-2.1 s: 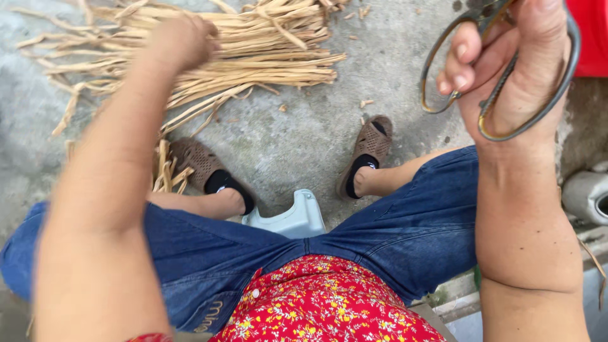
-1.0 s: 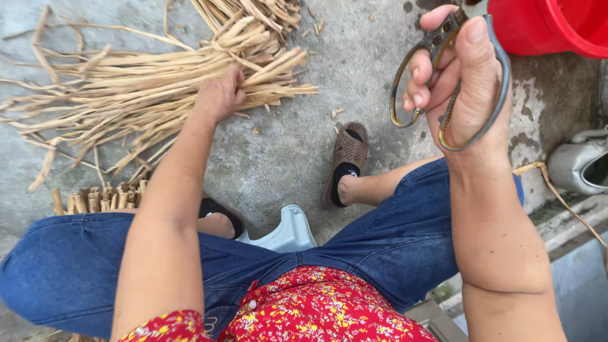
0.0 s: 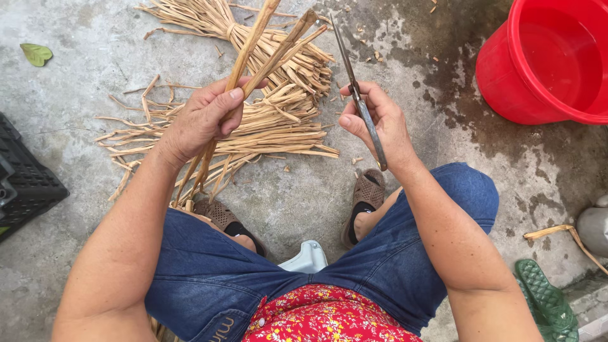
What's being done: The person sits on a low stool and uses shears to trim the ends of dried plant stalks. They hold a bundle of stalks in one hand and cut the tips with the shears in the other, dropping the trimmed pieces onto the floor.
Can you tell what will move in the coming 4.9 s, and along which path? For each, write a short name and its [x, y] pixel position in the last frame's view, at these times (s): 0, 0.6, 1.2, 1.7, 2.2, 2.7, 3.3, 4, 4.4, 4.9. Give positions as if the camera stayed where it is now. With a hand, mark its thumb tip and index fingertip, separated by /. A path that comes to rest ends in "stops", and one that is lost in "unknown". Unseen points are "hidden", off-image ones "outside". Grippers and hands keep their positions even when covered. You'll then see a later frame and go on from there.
metal shears: [356, 93] [362, 94] [357, 97] [355, 97] [352, 100] [390, 74] [390, 74] [349, 116] [354, 109] [344, 117]
small bunch of dried stalks: [231, 95] [244, 104] [257, 119] [255, 120] [250, 118] [161, 60] [94, 65] [104, 71] [93, 77] [75, 71]
left hand: [240, 90]/[264, 85] [253, 107]/[274, 109] [267, 124]/[284, 130] [265, 124]/[282, 129] [259, 122]/[276, 128] [170, 52]/[176, 40] outside outside outside outside
right hand: [338, 120]/[345, 94] [341, 117]/[349, 87] [335, 125]/[349, 87] [335, 124]/[349, 98] [335, 124]/[346, 100] [368, 91]/[373, 83] [377, 83]/[373, 78] [342, 116]/[336, 122] [350, 109]/[342, 116] [325, 134]/[337, 116]

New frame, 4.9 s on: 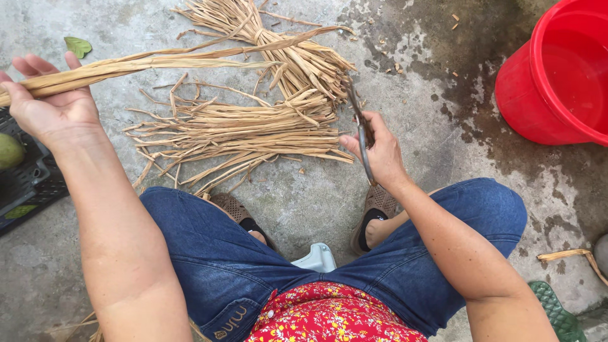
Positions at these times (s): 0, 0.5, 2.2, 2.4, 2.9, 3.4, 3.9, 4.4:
metal shears: [360, 123] [335, 157] [353, 154] [361, 133] [382, 111] [419, 93] [428, 76] [427, 80]
small bunch of dried stalks: [109, 68] [111, 70] outside [49, 251] hidden hidden hidden hidden
left hand: [1, 89]/[0, 73] [3, 75]/[7, 63] outside/[9, 194] [64, 232]/[68, 229] [137, 218]/[117, 208] [264, 126]/[263, 115] [282, 145]/[281, 134] [282, 146]/[280, 136]
right hand: [341, 139]/[353, 123] [338, 175]/[317, 160] [349, 173]/[338, 157] [364, 156]/[351, 137] [384, 133]/[372, 116] [424, 84]/[413, 92] [434, 67]/[429, 94] [431, 64]/[421, 86]

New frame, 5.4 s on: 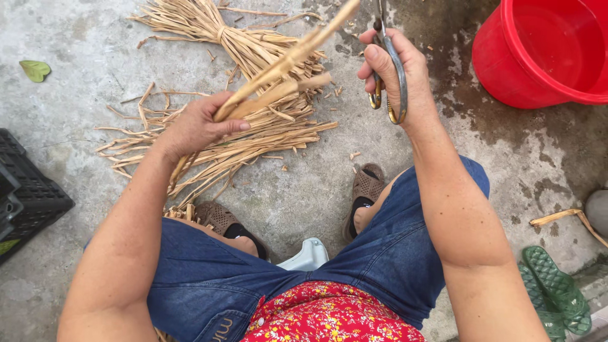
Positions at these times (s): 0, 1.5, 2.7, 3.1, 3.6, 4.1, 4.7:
metal shears: [384, 46] [372, 60] [353, 61] [349, 62] [365, 66] [335, 82] [348, 70]
small bunch of dried stalks: [237, 103] [245, 112] [250, 115] [250, 115] [216, 104] [216, 105] [217, 110]
left hand: [248, 127]/[247, 111] [260, 106]/[261, 120] [260, 119]/[268, 118] [261, 119]/[268, 118] [232, 100]/[236, 100] [231, 103]/[234, 101] [224, 95]/[240, 114]
right hand: [370, 47]/[365, 39] [340, 76]/[353, 49] [329, 86]/[338, 57] [325, 85]/[337, 60] [339, 77]/[349, 60] [320, 101]/[326, 86] [330, 89]/[338, 77]

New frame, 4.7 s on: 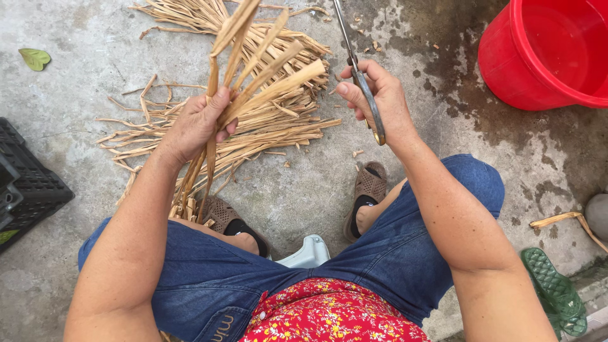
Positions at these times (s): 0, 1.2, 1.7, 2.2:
metal shears: [354, 68] [363, 74] [322, 124] [335, 117]
small bunch of dried stalks: [219, 105] [88, 69] [91, 71] [94, 74]
left hand: [226, 90]/[242, 110] outside unknown
right hand: [335, 87]/[344, 76] [346, 85]/[349, 73] [305, 141]/[313, 124] [324, 136]/[331, 127]

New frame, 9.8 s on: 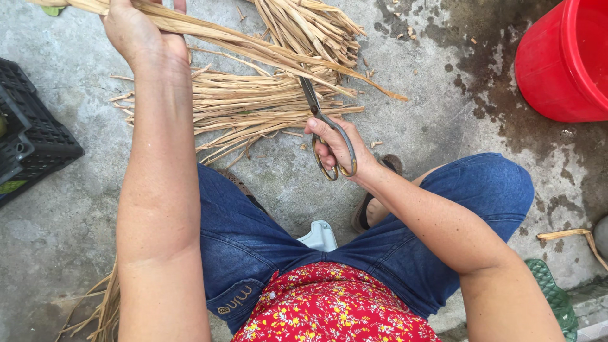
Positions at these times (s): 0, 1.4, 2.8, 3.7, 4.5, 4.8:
metal shears: [319, 119] [355, 91] [457, 77] [459, 47] [478, 33] [418, 43]
small bunch of dried stalks: hidden hidden hidden [281, 114] [296, 95] [296, 101]
left hand: outside outside [236, 102]/[232, 85] [291, 118]/[287, 113] [295, 112]/[304, 111] [307, 108]/[315, 110]
right hand: [312, 121]/[309, 135] [348, 108]/[344, 107] [472, 45]/[454, 67] [458, 17]/[439, 35] [459, 16]/[457, 14] [399, 47]/[403, 41]

